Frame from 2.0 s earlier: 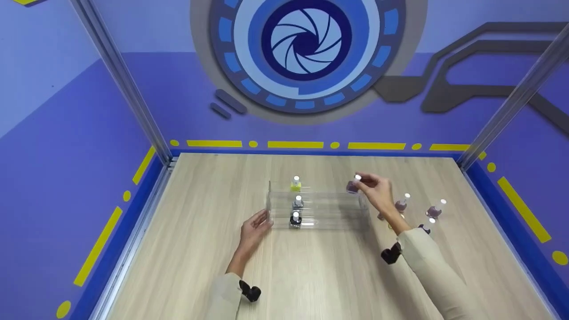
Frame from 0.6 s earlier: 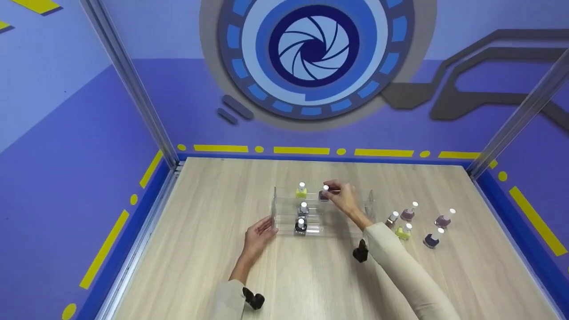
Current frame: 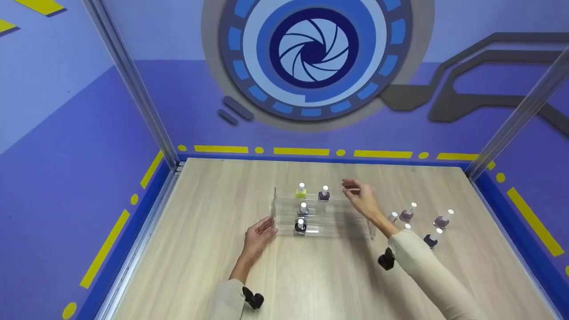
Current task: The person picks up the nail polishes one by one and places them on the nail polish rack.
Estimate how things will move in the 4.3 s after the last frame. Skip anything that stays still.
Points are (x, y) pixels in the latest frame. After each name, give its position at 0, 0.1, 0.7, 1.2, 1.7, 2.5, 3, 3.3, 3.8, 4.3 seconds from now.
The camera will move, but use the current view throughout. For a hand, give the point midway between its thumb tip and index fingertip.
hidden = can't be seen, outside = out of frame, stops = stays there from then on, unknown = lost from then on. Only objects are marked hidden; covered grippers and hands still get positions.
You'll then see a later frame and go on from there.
right hand: (345, 189) (351, 191) (380, 206) (409, 215) (410, 225) (407, 229) (406, 230) (406, 229) (409, 229) (406, 222)

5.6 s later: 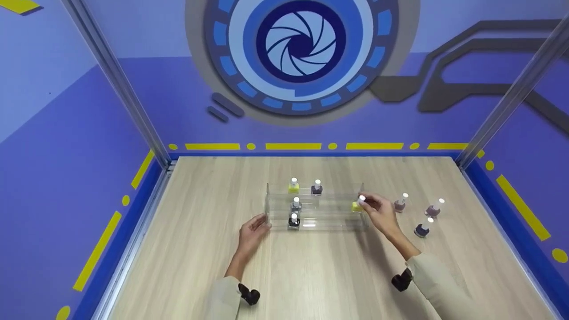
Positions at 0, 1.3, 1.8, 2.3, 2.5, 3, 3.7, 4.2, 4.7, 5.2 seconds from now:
yellow nail polish: (357, 205) (319, 201) stops
right hand: (362, 201) (323, 199) (321, 203) (321, 203) (325, 201) (359, 206) (394, 205) (389, 209) stops

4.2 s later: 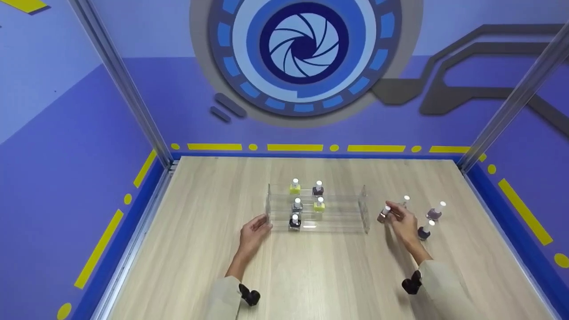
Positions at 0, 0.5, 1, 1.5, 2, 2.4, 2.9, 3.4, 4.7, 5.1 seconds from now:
brown nail polish: (383, 214) (383, 215) (383, 217) (386, 221) (385, 217) (372, 214) (351, 215) (333, 216) (321, 223) (322, 224)
right hand: (390, 211) (388, 212) (388, 214) (391, 218) (390, 215) (377, 211) (356, 213) (338, 214) (324, 223) (337, 218)

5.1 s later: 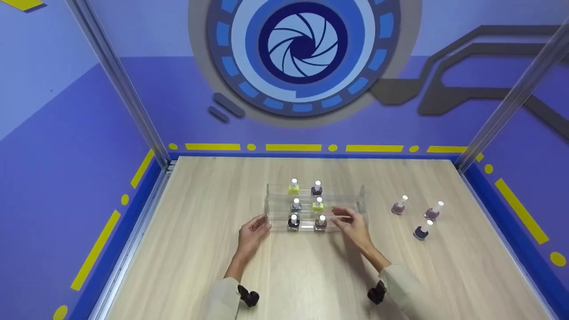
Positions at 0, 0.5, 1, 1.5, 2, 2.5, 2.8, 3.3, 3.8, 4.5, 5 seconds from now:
navy nail polish: (422, 231) (422, 231) (422, 231) (422, 231) (422, 231) (418, 233) (415, 228) (392, 220) (372, 200) (350, 186) (347, 187)
right hand: (336, 218) (376, 214) (427, 213) (432, 221) (426, 226) (423, 228) (418, 225) (396, 217) (376, 197) (354, 183) (349, 185)

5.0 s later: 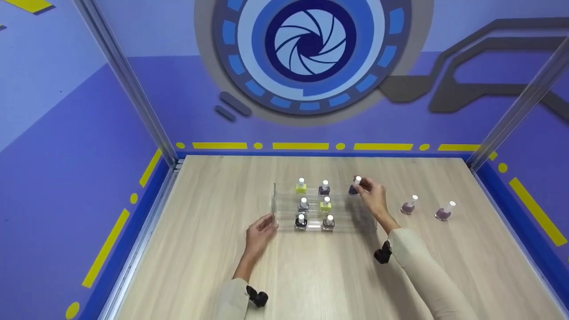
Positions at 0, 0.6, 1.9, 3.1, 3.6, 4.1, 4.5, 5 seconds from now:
mauve nail polish: (409, 206) (409, 206) (409, 206) (408, 207) (410, 208) (407, 200) (395, 197) (379, 196)
right hand: (358, 185) (356, 186) (419, 190) (416, 202) (421, 203) (416, 196) (403, 193) (387, 192)

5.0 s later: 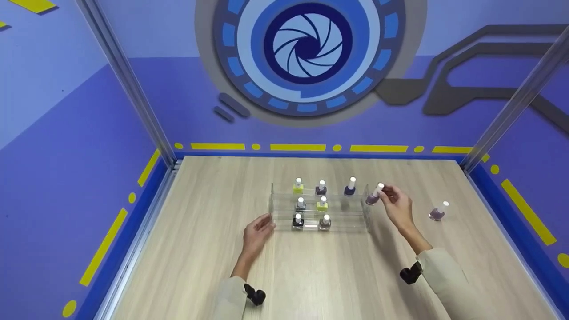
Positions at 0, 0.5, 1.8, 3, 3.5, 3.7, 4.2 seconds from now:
mauve nail polish: (374, 196) (361, 198) (351, 204) stops
right hand: (382, 192) (367, 197) (356, 202) (438, 193) (448, 201) (446, 205) (442, 211)

